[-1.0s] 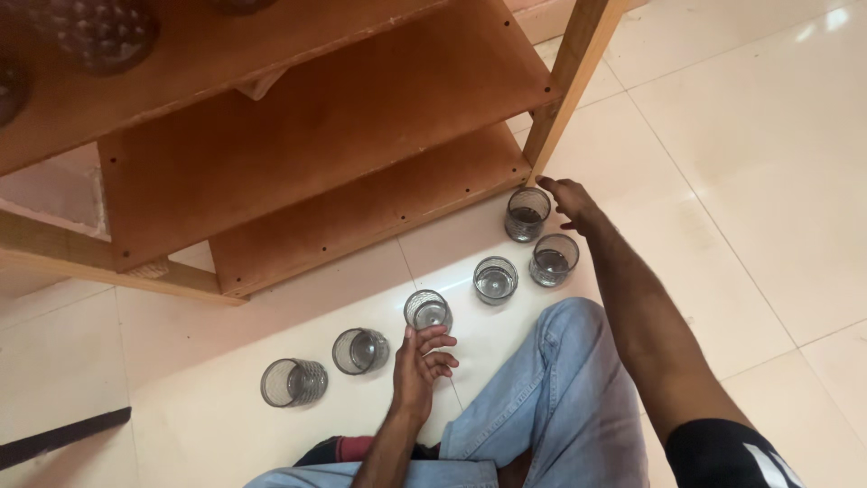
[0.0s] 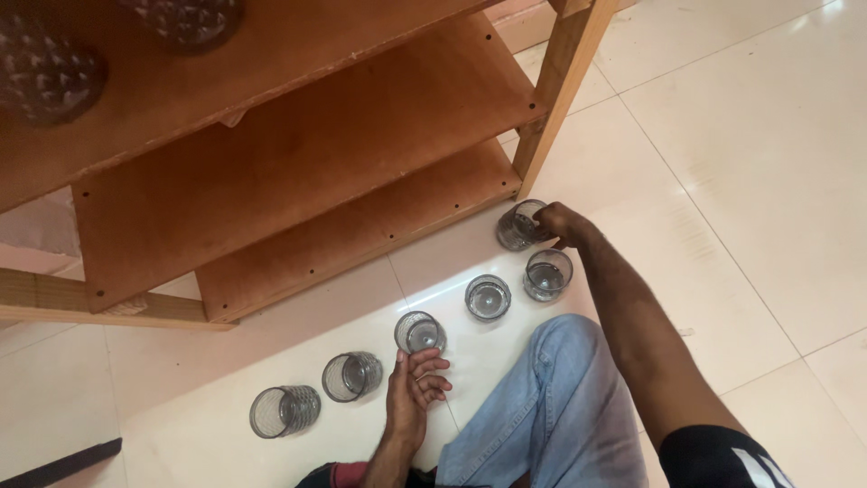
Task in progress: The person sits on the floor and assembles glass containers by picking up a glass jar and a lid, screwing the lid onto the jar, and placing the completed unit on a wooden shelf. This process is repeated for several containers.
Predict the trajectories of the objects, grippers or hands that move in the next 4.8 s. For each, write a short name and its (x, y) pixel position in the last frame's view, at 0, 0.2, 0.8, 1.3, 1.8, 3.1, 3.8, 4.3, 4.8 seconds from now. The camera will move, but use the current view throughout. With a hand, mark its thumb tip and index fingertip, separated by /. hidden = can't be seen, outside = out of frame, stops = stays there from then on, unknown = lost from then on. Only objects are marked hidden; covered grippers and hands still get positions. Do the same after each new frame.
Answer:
textured glass jar: (522, 225) (524, 223) (510, 258) (415, 372) (395, 363) (389, 367) (329, 400) (360, 372) (361, 377)
dark round lid: hidden hidden hidden hidden hidden (385, 373) (394, 323) (386, 354) (371, 374)
left hand: (398, 353)/(436, 353) (398, 353)/(436, 353) (438, 370)/(428, 338) (435, 395)/(371, 343) (424, 402)/(358, 343) (426, 394)/(362, 339) (302, 460)/(356, 350) (356, 421)/(343, 344) (364, 414)/(347, 343)
right hand: (537, 214)/(533, 218) (539, 212)/(536, 215) (538, 241)/(511, 236) (421, 349)/(405, 335) (423, 330)/(394, 348) (425, 409)/(348, 342) (429, 325)/(363, 279) (421, 395)/(349, 314) (414, 402)/(320, 363)

